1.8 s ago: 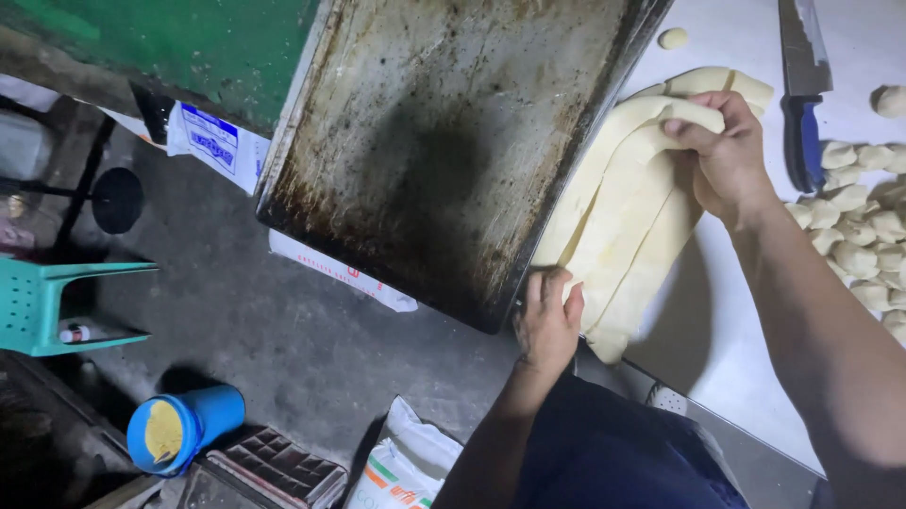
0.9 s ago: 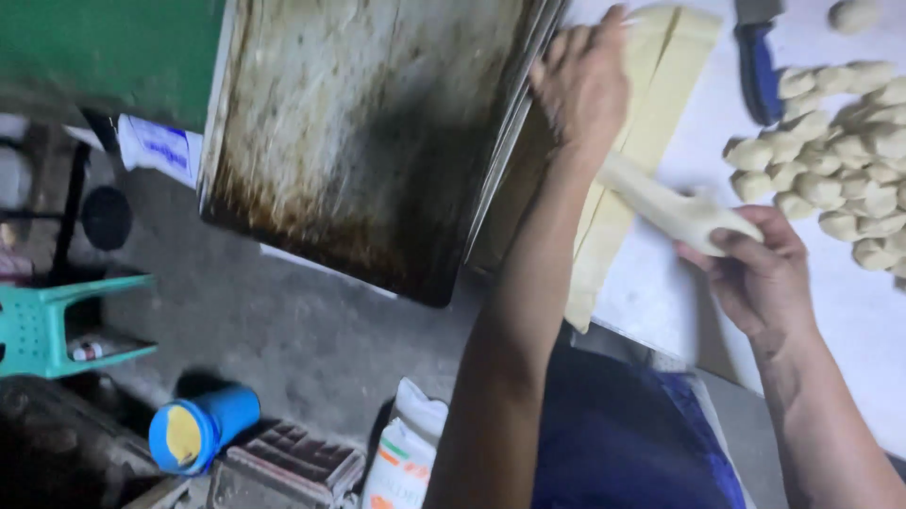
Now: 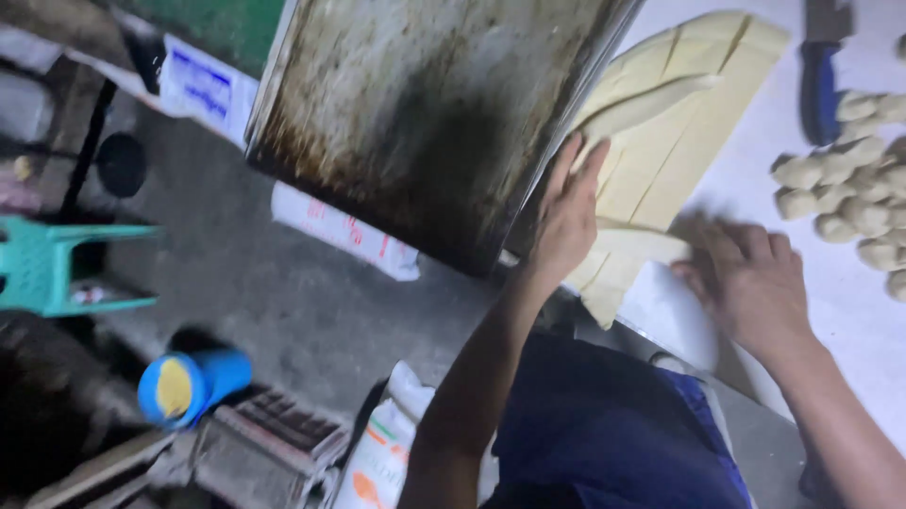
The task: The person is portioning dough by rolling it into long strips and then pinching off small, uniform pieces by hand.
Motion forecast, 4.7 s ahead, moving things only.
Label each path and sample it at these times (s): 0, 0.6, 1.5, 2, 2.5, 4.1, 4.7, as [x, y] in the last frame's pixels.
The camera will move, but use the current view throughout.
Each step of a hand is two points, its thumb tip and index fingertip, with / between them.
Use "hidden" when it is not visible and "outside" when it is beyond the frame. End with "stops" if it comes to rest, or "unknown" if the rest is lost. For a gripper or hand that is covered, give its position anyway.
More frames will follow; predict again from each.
long dough strip: [658, 246] [684, 276] [750, 289] [718, 288] [886, 437] [812, 348] [825, 369]
left hand: [595, 193]/[609, 153] [548, 264]/[550, 233] [634, 235]/[640, 235] [650, 231]/[648, 263] [790, 363]/[789, 340] [829, 347]/[842, 301] [893, 378]/[900, 329]
right hand: [680, 271]/[697, 232] [551, 285]/[560, 244] [633, 281]/[643, 240] [763, 316]/[800, 319] outside [803, 389]/[854, 343] [878, 409]/outside

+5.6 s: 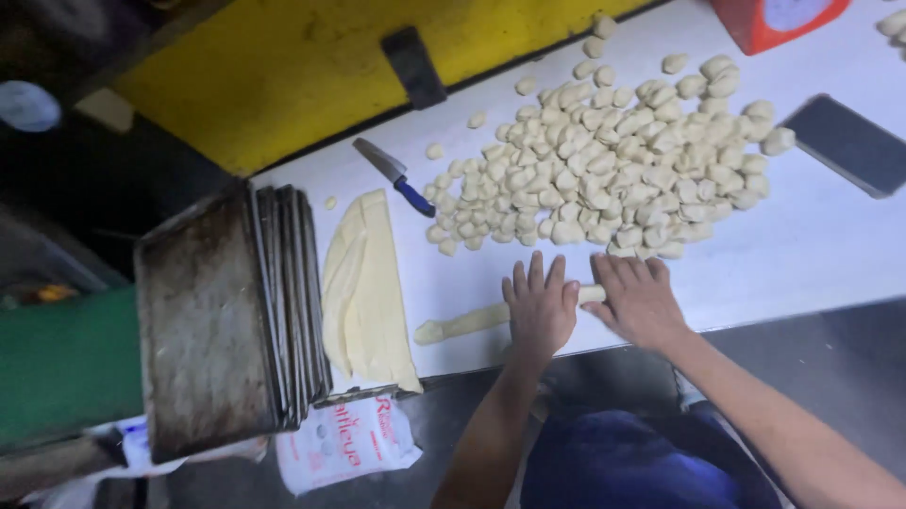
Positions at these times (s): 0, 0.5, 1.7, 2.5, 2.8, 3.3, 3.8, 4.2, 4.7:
long dough strip: [545, 304] [551, 281] [505, 333] [471, 341] [473, 328] [477, 312] [479, 314] [482, 318] [493, 299]
small dough piece: hidden hidden hidden hidden [476, 318] [291, 212] stops
left hand: [575, 288]/[563, 262] [605, 270]/[597, 247] [500, 300]/[541, 315] [539, 332]/[548, 349] [448, 269]/[489, 279] [478, 274]/[500, 300] [510, 291]/[520, 305] [471, 257]/[497, 284] [481, 235]/[504, 231]
right hand: [588, 310]/[596, 262] [615, 276]/[607, 259] [527, 334]/[517, 299] [540, 266]/[558, 278] [539, 320]/[536, 298] [480, 292]/[481, 259] [497, 232]/[509, 210] [481, 271]/[483, 253] [494, 271]/[485, 237]

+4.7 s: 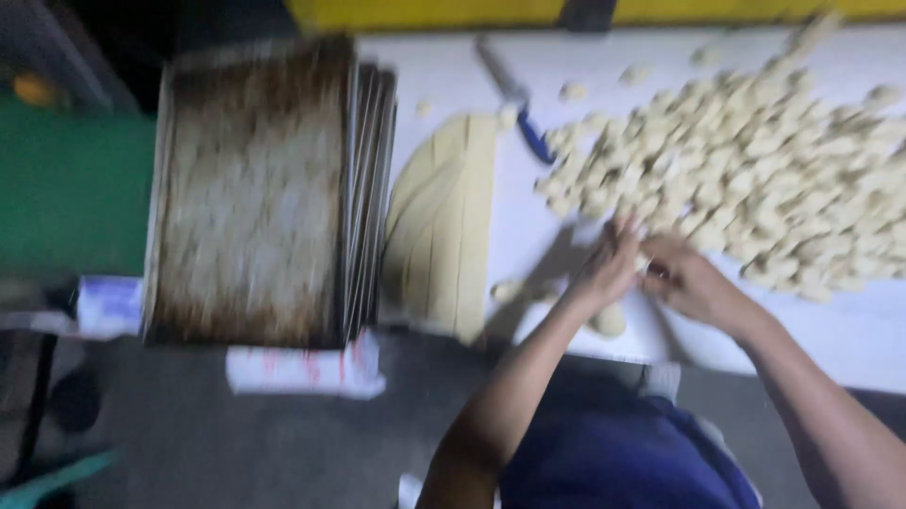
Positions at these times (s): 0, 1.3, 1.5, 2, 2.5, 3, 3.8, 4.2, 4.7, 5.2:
long dough strip: [606, 308] [582, 308] [601, 311] [597, 299] [606, 307] [623, 314] [635, 292] [639, 284] [648, 300] [657, 299]
left hand: [620, 234]/[627, 236] [653, 283]/[651, 302] [615, 237]/[620, 250] [673, 284]/[660, 300] [639, 249]/[644, 283] [636, 244]/[652, 265] [653, 244]/[665, 279] [677, 282]/[679, 294] [664, 245]/[667, 274] [677, 232]/[694, 264]
right hand: [636, 283]/[633, 241] [658, 209]/[674, 200] [621, 290]/[612, 267] [676, 196]/[696, 186] [649, 241]/[651, 250] [648, 283]/[642, 258] [650, 268]/[653, 247] [694, 189]/[708, 178] [678, 234]/[680, 244] [684, 277]/[689, 249]

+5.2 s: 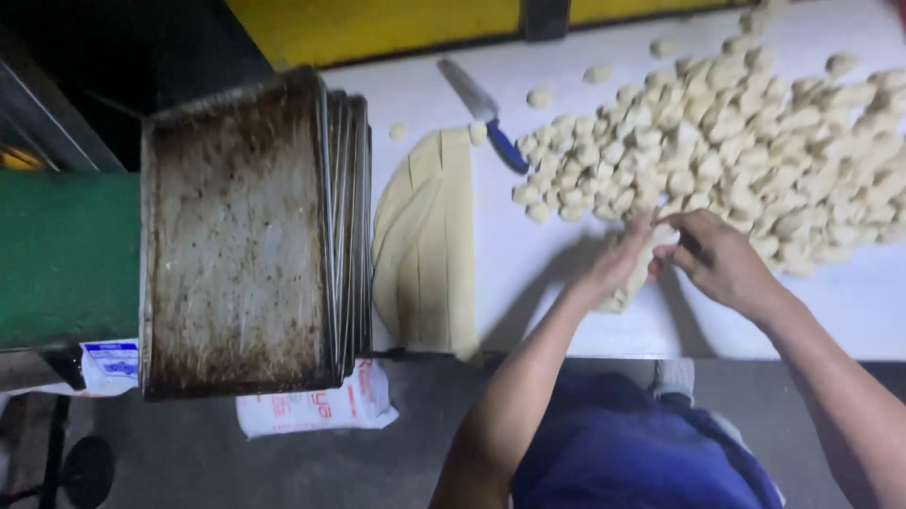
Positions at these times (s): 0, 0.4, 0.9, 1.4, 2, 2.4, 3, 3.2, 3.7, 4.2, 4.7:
long dough strip: [637, 269] [652, 287] [637, 278] [621, 286] [659, 322] [629, 279] [683, 316] [665, 299] [689, 286] [678, 296] [658, 289]
left hand: [648, 199]/[670, 229] [686, 254]/[693, 252] [650, 226]/[654, 270] [635, 239]/[645, 253] [671, 269]/[677, 297] [625, 250]/[640, 280] [685, 294]/[680, 318] [679, 293]/[693, 304] [679, 265]/[675, 309] [688, 289]/[694, 301] [640, 269]/[655, 317]
right hand: [660, 243]/[663, 215] [699, 175]/[709, 179] [664, 239]/[657, 234] [635, 288]/[631, 246] [691, 261]/[675, 263] [665, 288]/[678, 238] [709, 277]/[697, 295] [707, 270]/[723, 222] [686, 293]/[681, 278] [709, 239]/[733, 220] [651, 304]/[650, 266]

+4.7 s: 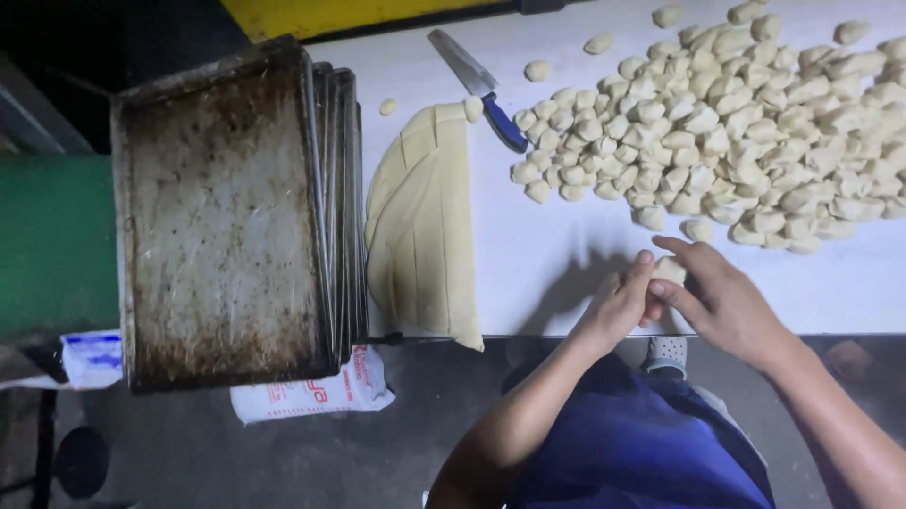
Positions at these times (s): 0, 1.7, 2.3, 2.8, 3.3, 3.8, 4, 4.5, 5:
tapered dough strip: [398, 205] [398, 205] [383, 236] [576, 288] [654, 286] [612, 266] [613, 253] [606, 253] [613, 283]
left hand: [648, 251]/[663, 301] [557, 222]/[542, 243] [393, 299]/[376, 300] [503, 314]/[499, 306] [558, 296]/[556, 281] [611, 277]/[594, 246] [600, 261]/[582, 259] [583, 240]/[576, 209] [587, 290]/[580, 253]
right hand: [660, 288]/[657, 248] [675, 212]/[664, 206] [419, 212]/[382, 185] [659, 310]/[638, 271] [705, 239]/[702, 207] [607, 281]/[614, 240] [605, 273]/[622, 248] [601, 259]/[602, 225] [642, 308]/[639, 272]

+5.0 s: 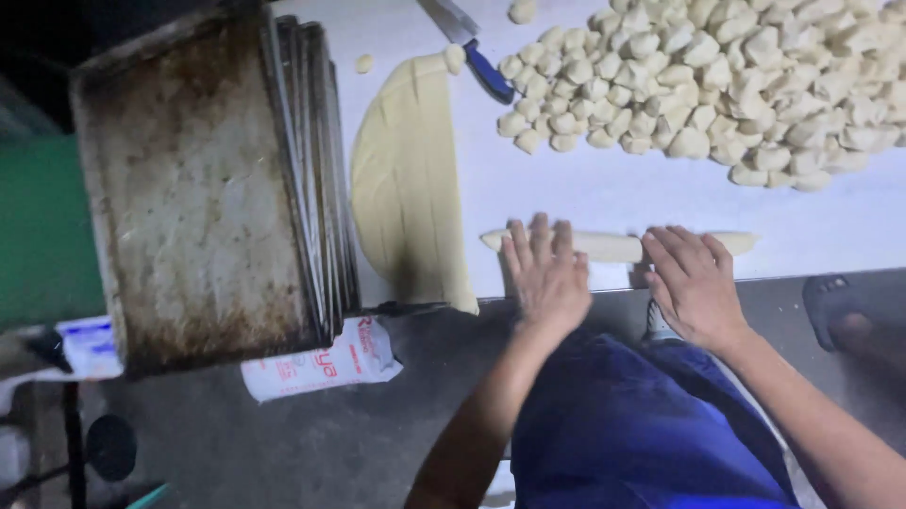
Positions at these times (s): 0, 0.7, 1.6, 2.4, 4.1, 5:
tapered dough strip: [617, 247] [717, 233] [634, 231] [706, 238] [580, 261] [558, 250]
left hand: [590, 256]/[581, 218] [674, 255]/[669, 229] [579, 225]/[561, 191] [593, 243]/[576, 207] [536, 189]/[578, 203] [614, 212]/[621, 241]
right hand: [648, 272]/[644, 234] [693, 271]/[684, 233] [650, 260]/[660, 214] [752, 247]/[739, 212] [623, 266]/[613, 246] [588, 140]/[606, 152]

